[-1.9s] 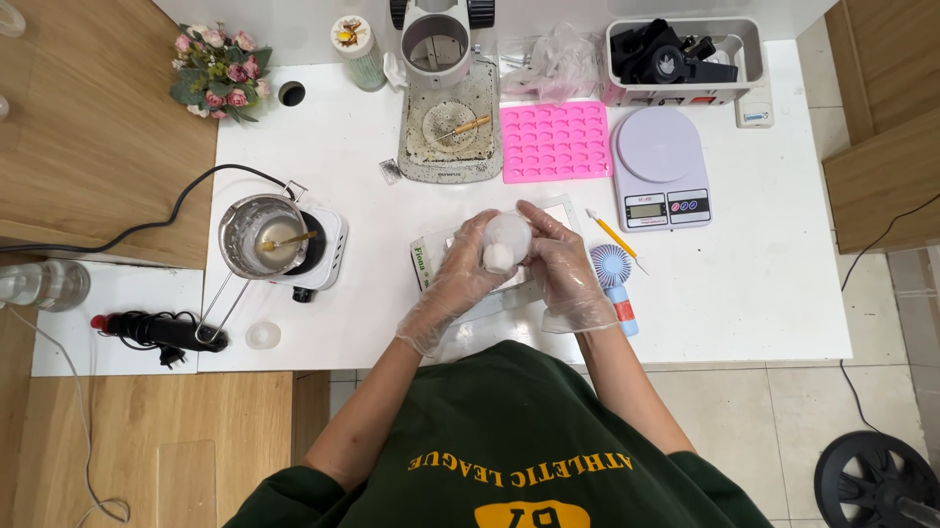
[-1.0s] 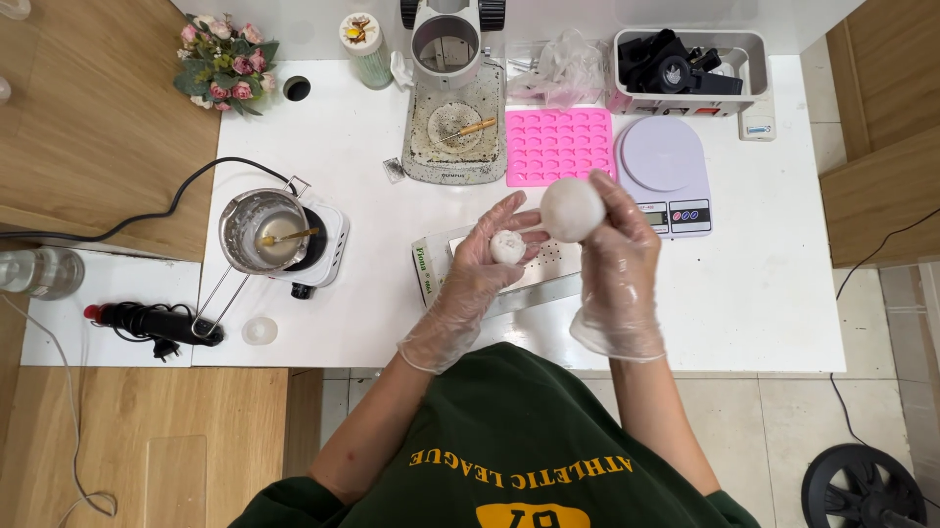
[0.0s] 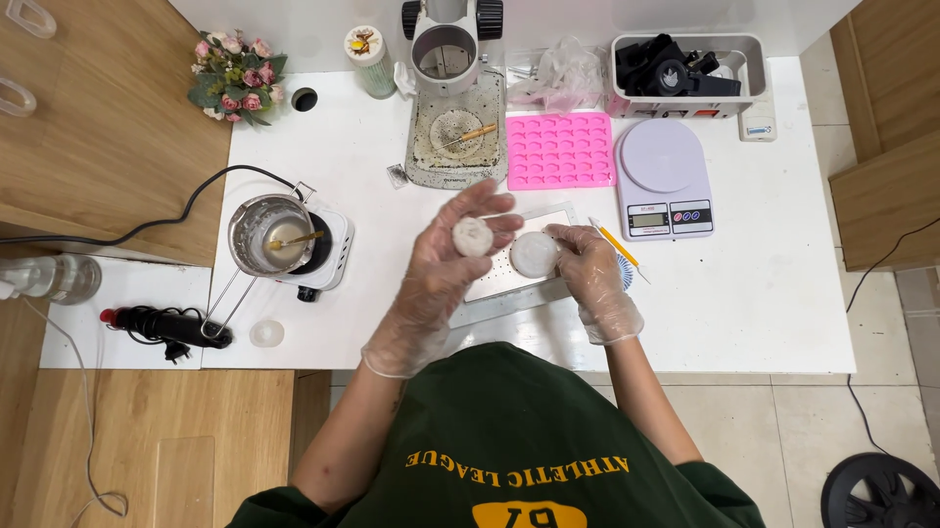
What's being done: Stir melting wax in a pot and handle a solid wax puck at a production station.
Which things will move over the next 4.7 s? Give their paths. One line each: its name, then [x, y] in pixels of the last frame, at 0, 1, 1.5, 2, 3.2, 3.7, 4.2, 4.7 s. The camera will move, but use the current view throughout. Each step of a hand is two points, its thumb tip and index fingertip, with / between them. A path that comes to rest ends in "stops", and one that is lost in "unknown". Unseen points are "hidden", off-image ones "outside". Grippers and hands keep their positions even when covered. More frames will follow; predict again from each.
translucent round silicone mold: [533, 254] [532, 256] [534, 252] [547, 241] [578, 257] [582, 261] [583, 254] [585, 263]
small white wax puck: [472, 236] [488, 252] [486, 252] hidden hidden hidden hidden [490, 253]
left hand: [494, 268]/[495, 183] [500, 268]/[498, 208] [506, 272]/[493, 212] [520, 225]/[522, 224] [551, 223]/[603, 236] [561, 241]/[593, 246] [546, 224]/[593, 233] [554, 233]/[603, 248]
right hand: [567, 256]/[554, 230] [546, 277]/[548, 247] [523, 281]/[545, 224] [519, 284]/[550, 195] [625, 237]/[597, 206] [608, 246]/[601, 212] [577, 279]/[590, 201] [621, 247]/[605, 215]

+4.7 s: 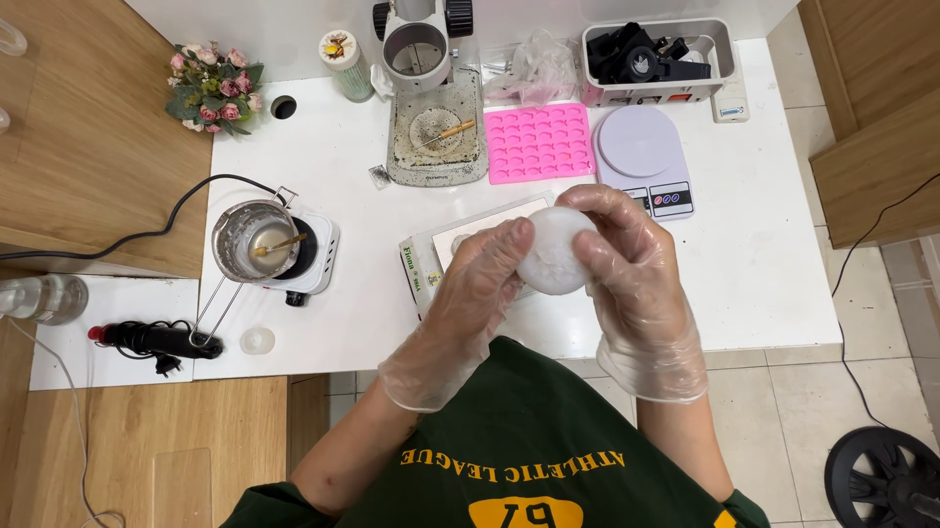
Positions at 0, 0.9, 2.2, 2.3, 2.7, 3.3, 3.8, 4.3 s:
translucent round silicone mold: [555, 251] [536, 235] [540, 236] [537, 237] [535, 239] [521, 242] [436, 249] [345, 269]
left hand: [519, 221]/[574, 236] [490, 205]/[556, 214] [526, 204]/[543, 192] [511, 195]/[543, 202] [515, 193]/[540, 208] [492, 210]/[522, 207] [414, 219]/[444, 219] [333, 233]/[354, 227]
right hand: [589, 233]/[575, 203] [568, 238]/[558, 186] [582, 213]/[548, 194] [582, 212]/[549, 194] [577, 215]/[544, 194] [562, 213]/[524, 200] [458, 213]/[430, 209] [299, 275]/[333, 229]

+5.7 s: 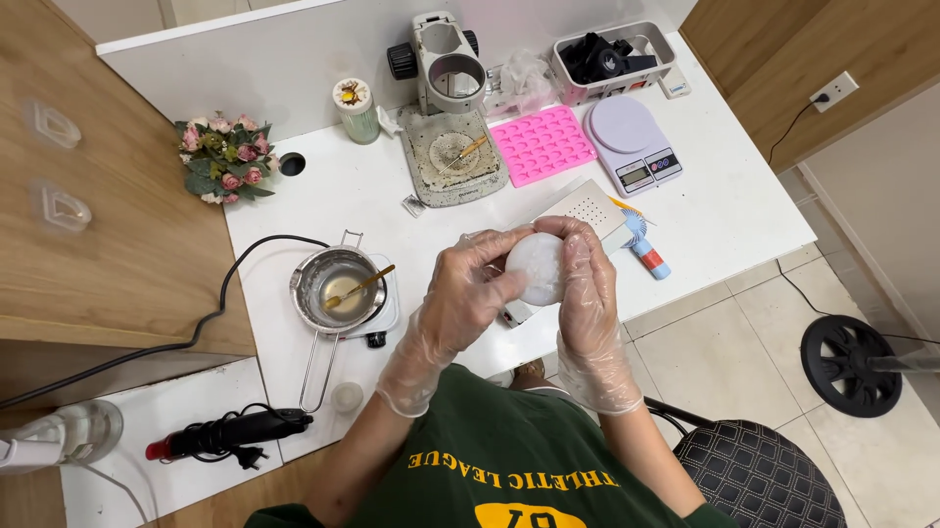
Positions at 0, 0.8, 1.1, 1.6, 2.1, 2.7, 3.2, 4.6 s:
translucent round silicone mold: [538, 268] [529, 268] [507, 257] [375, 233] [334, 273] [340, 270] [349, 262] [351, 279]
left hand: [536, 268]/[534, 232] [516, 232]/[531, 247] [485, 240]/[480, 219] [369, 250]/[354, 235] [306, 272]/[309, 271] [303, 247]/[323, 255] [324, 265]/[321, 257] [314, 255]/[358, 259]
right hand: [577, 235]/[541, 227] [588, 237]/[526, 233] [533, 259]/[512, 224] [378, 259]/[377, 211] [342, 267]/[334, 243] [355, 246]/[341, 242] [360, 247]/[345, 236] [354, 259]/[342, 253]

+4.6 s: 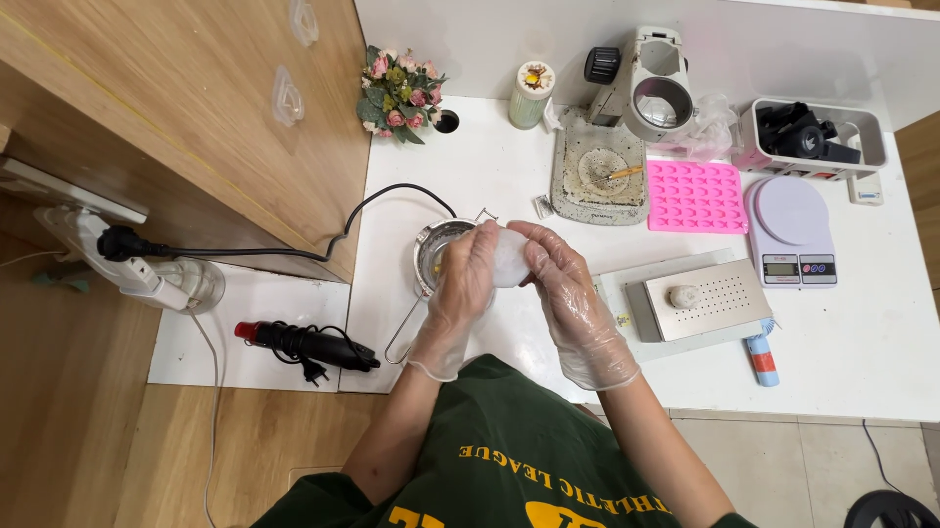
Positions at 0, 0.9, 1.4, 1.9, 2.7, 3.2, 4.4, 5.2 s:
translucent round silicone mold: [507, 258] [511, 266] [526, 266] [536, 265] [537, 262] [534, 262] stops
left hand: [488, 222]/[511, 239] [480, 236]/[507, 258] [506, 254]/[523, 242] [519, 258]/[518, 233] [518, 258]/[525, 244] [511, 245]/[508, 243] [504, 228]/[528, 243] [552, 266]/[542, 230]
right hand: [530, 243]/[510, 230] [544, 241]/[508, 234] [556, 247]/[521, 237] [562, 240]/[530, 234] [551, 237]/[528, 232] [559, 239]/[527, 235] [556, 246]/[532, 230] [562, 250]/[540, 229]

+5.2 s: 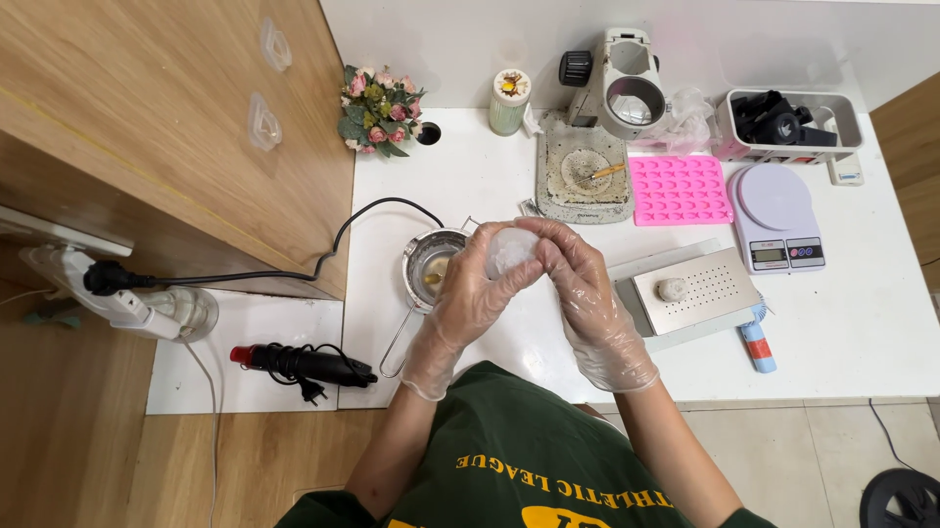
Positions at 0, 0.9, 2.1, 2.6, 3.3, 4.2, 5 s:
translucent round silicone mold: [513, 257] [511, 270] [525, 263] [531, 266] [538, 259] [570, 280] [599, 326]
left hand: [533, 261]/[523, 228] [488, 237]/[507, 260] [456, 258]/[455, 262] [507, 242]/[525, 242] [551, 276]/[527, 245] [581, 322]/[568, 213] [571, 282]/[594, 301]
right hand: [543, 245]/[521, 227] [543, 246]/[512, 237] [557, 237]/[527, 235] [562, 242]/[533, 230] [550, 271]/[558, 241] [575, 275]/[611, 257] [589, 359]/[627, 290]

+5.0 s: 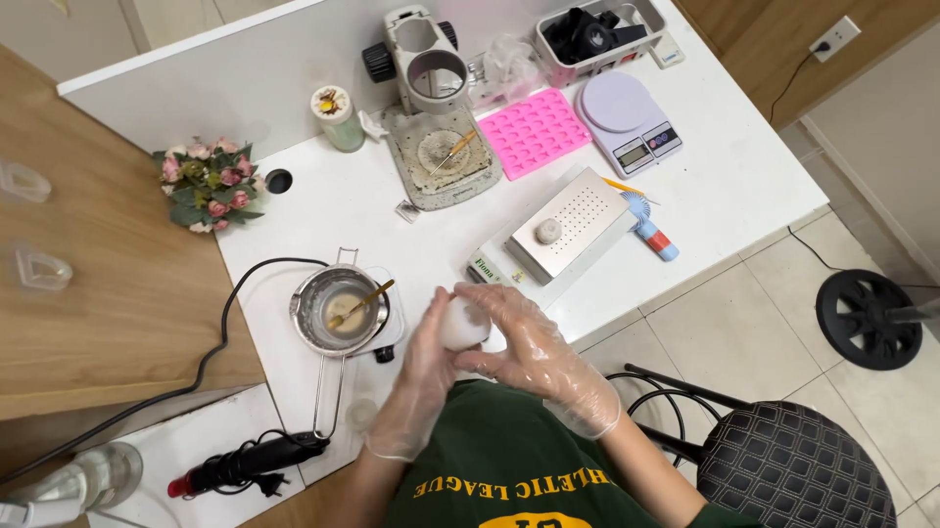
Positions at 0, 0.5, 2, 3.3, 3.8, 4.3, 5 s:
translucent round silicone mold: [464, 323] [611, 242] [540, 173] [591, 139] stops
wooden stirring spoon: [361, 305] [361, 305] [361, 305] [361, 305] [359, 277] [327, 305] [340, 300]
left hand: [434, 290]/[471, 293] [500, 292]/[505, 288] [575, 244]/[534, 227] [511, 315]/[482, 306] [405, 487]/[384, 481] [354, 463]/[328, 458] [357, 456]/[315, 455]
right hand: [457, 362]/[465, 283] [610, 247]/[620, 209] [541, 161]/[543, 161] [383, 219]/[375, 219] [348, 279]/[338, 277] [316, 313]/[313, 300] [345, 298]/[346, 293]

